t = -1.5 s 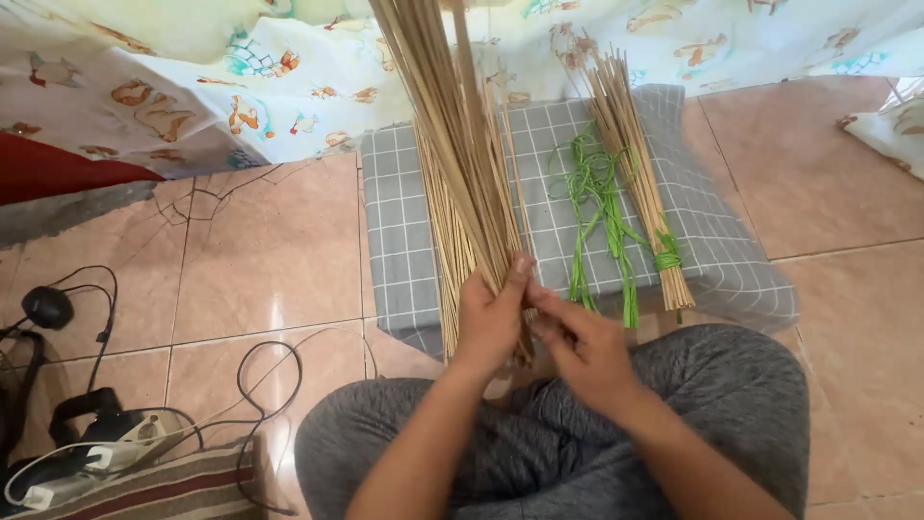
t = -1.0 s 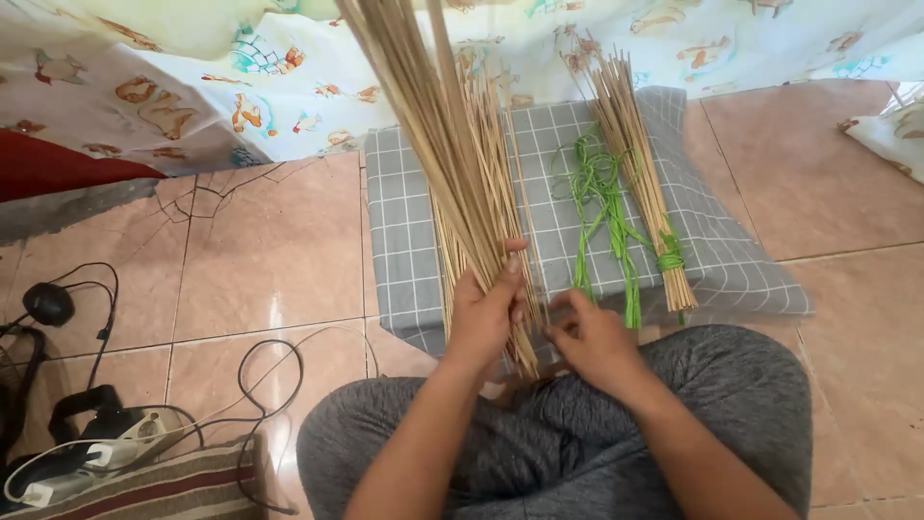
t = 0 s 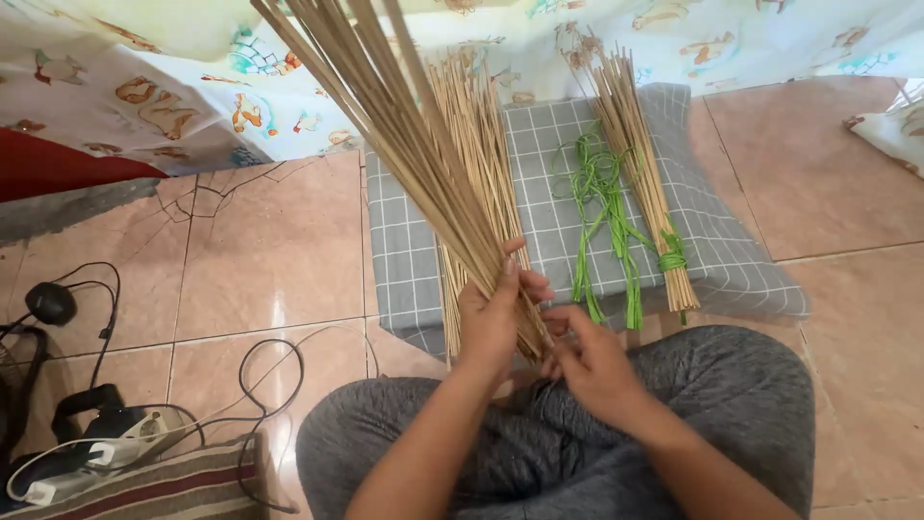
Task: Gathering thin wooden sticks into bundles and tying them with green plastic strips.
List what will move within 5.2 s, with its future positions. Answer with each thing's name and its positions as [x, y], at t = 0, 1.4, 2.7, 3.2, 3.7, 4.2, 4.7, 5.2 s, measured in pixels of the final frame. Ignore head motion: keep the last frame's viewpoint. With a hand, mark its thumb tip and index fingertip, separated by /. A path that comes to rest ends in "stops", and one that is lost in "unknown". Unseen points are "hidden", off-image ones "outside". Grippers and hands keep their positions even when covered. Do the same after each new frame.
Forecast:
large bundle of wooden sticks: [419, 166] [682, 126] [680, 143] [679, 146] [688, 143] [681, 142] [703, 136] [643, 126]
small handful of wooden sticks: hidden hidden hidden [451, 206] [457, 210] [445, 203] [473, 127] hidden
left hand: [510, 261]/[522, 241] [587, 257]/[586, 253] [498, 231]/[472, 246] [479, 234]/[471, 233] [466, 233]/[471, 229] [470, 234]/[486, 223] [530, 208]/[546, 212] [574, 241]/[579, 215]
right hand: [555, 341]/[540, 324] [548, 213]/[560, 185] [564, 210]/[564, 203] [566, 207]/[568, 202] [568, 206]/[571, 199] [567, 203]/[570, 196] [579, 197]/[568, 207] [552, 213]/[552, 194]

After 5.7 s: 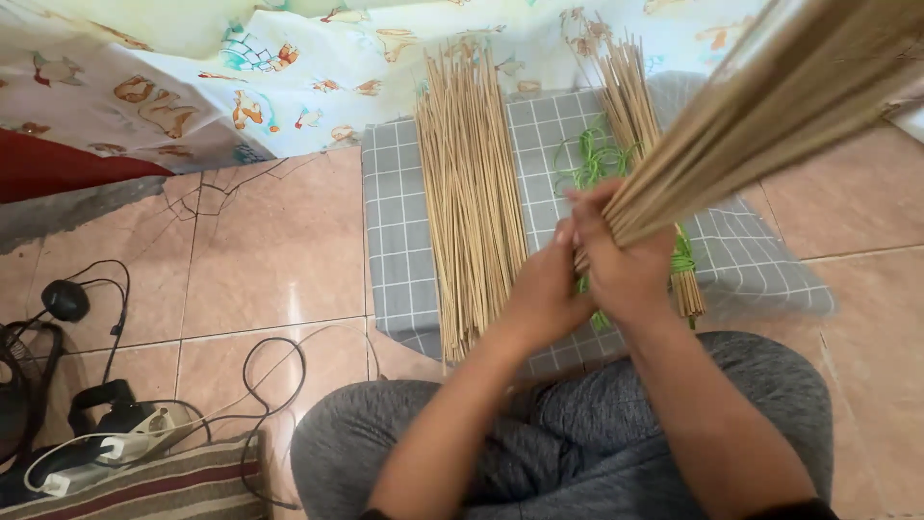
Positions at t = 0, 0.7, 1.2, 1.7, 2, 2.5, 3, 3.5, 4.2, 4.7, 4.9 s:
large bundle of wooden sticks: [715, 137] [678, 131] [665, 129] [701, 126] [531, 123] [441, 143] [480, 142] [501, 130] [157, 180] [92, 227] [237, 160]
green plastic tying strip: hidden hidden hidden hidden hidden [583, 267] [615, 187] [579, 229] [403, 214] [299, 226] [430, 211]
left hand: [617, 289]/[595, 230] [581, 259]/[572, 256] [586, 252]/[576, 248] [594, 274]/[582, 284] [578, 248]/[570, 270] [529, 250]/[537, 270] [548, 252]/[547, 253] [552, 248]/[545, 261] [354, 209]/[373, 211] [301, 210]/[309, 216] [409, 203]/[405, 216]
right hand: [575, 199]/[576, 202] [530, 218]/[545, 219] [530, 220]/[542, 202] [551, 210]/[561, 195] [624, 174]/[656, 119] [595, 243]/[579, 242] [599, 187]/[600, 182] [588, 211]/[606, 194] unknown

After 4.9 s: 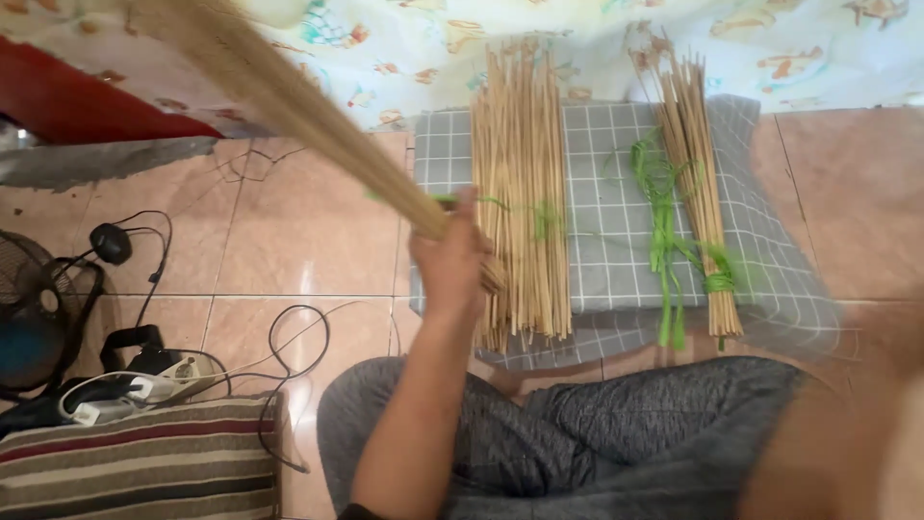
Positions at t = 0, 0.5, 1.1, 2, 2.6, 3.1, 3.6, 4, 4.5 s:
large bundle of wooden sticks: [318, 127] [423, 124] [410, 126] [427, 128] [343, 224] [401, 297] [614, 288] [561, 245] [307, 285]
green plastic tying strip: [484, 201] [575, 246] [659, 222] [579, 338] [601, 254] [668, 251] [576, 225] [547, 224] [623, 330]
left hand: [469, 190]/[461, 202] [536, 214]/[550, 220] [536, 224]/[544, 268] [627, 270]/[612, 283] [537, 303]/[535, 298] [576, 315]/[543, 284] [681, 344]/[636, 240] [581, 277]/[547, 268] [530, 314]/[524, 325]
right hand: [740, 244]/[760, 204] [616, 269]/[613, 229] [663, 240]/[662, 227] [546, 301]/[537, 303] [568, 327]/[580, 306] [665, 269]/[709, 188] [597, 301]/[596, 266] [613, 319]/[591, 306] [682, 327]/[678, 316]

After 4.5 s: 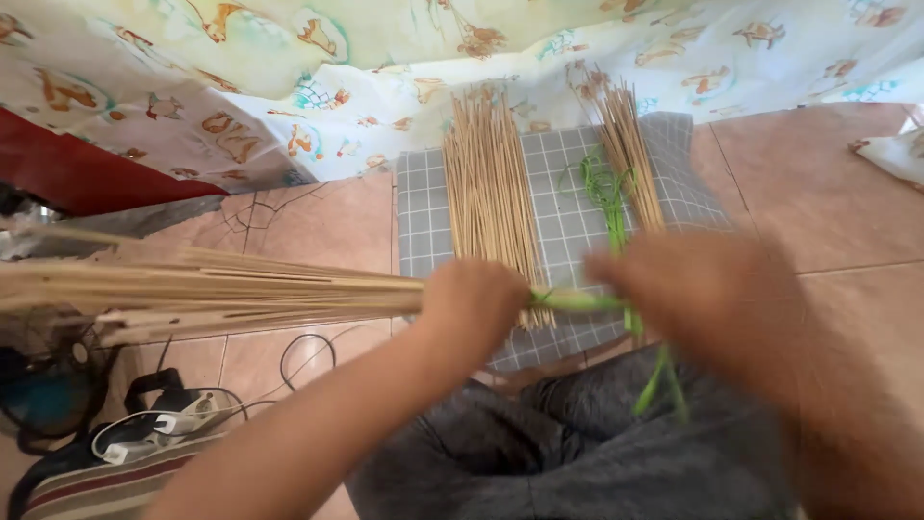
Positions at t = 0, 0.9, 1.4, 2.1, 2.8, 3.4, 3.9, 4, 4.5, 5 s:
large bundle of wooden sticks: [318, 295] [374, 347] [336, 366] [309, 351] [308, 358] [281, 378] [287, 367] [308, 375] [284, 363] [288, 371]
green plastic tying strip: [566, 300] [614, 336] [583, 366] [563, 350] [560, 343] [544, 391] [543, 363] [566, 391] [517, 302] [522, 307]
left hand: [499, 303]/[497, 313] [526, 322]/[524, 330] [537, 351]/[535, 361] [516, 334]/[506, 345] [518, 339]/[509, 356] [492, 382]/[495, 399] [502, 355]/[484, 368] [508, 377]/[515, 387] [479, 299]/[475, 315] [477, 315]/[481, 326]
right hand: [598, 285]/[591, 276] [557, 321]/[555, 319] [592, 265]/[582, 262] [659, 345]/[636, 338] [615, 353]/[592, 339] [568, 314]/[577, 273] [587, 249]/[637, 259] [576, 211]/[626, 219] [558, 425]/[552, 422] [548, 415]/[534, 383]

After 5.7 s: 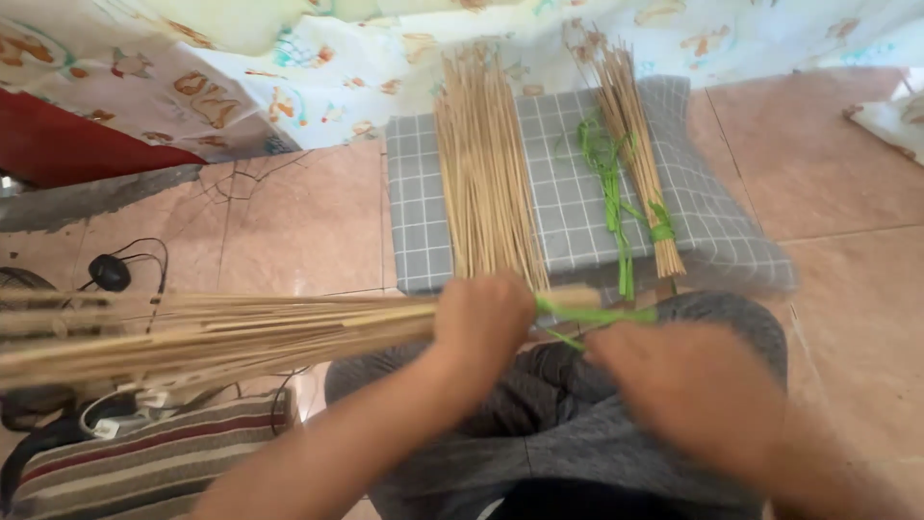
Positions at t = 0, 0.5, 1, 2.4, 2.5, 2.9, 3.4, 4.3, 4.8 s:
large bundle of wooden sticks: [289, 329] [468, 400] [505, 379] [513, 346] [513, 347] [518, 342] [525, 340] [513, 336] [510, 337]
green plastic tying strip: [550, 311] [527, 282] [557, 246] [553, 226] [553, 226] [561, 235] [563, 228] [542, 229] [533, 234]
left hand: [505, 300]/[504, 312] [565, 288]/[531, 286] [570, 242]/[581, 242] [563, 237]/[555, 222] [563, 239]/[557, 229] [562, 237]/[564, 226] [561, 231]/[551, 256] [529, 205]/[531, 221] [517, 210]/[518, 221]
right hand: [600, 367]/[603, 358] [561, 322]/[569, 338] [610, 265]/[608, 282] [553, 238]/[551, 232] [553, 240]/[551, 231] [573, 210]/[563, 232] [580, 235]/[602, 195] [571, 232]/[578, 263] [552, 258]/[535, 255]

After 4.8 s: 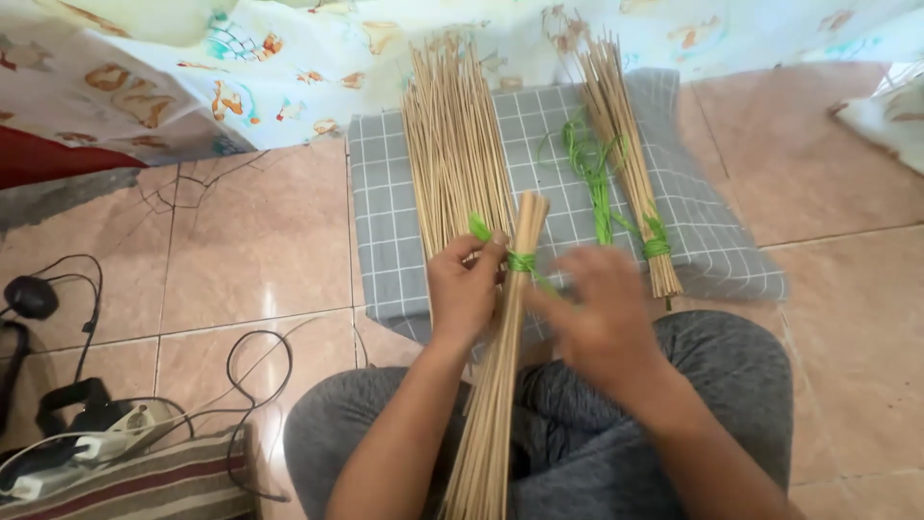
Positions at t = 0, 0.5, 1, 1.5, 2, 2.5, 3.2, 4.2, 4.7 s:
large bundle of wooden sticks: [497, 378] [616, 364] [780, 191] [686, 113] [642, 151] [635, 150] stops
green plastic tying strip: [520, 261] [812, 162] [825, 356] [672, 235] [656, 238] [653, 244] [655, 231] stops
left hand: [501, 233]/[502, 244] [408, 223]/[423, 205] [431, 228]/[440, 220] [444, 232]/[447, 222] [459, 234]/[450, 224] [442, 250]/[413, 234] [460, 245]/[434, 244] [469, 250]/[424, 215] [465, 257]/[426, 207]
right hand: [544, 294]/[523, 289] [771, 243]/[745, 218] [809, 307]/[829, 265] [677, 180]/[697, 154] [648, 192]/[661, 179] [634, 206]/[650, 185] [646, 190]/[663, 181] [486, 314]/[483, 269] [483, 313]/[483, 272]

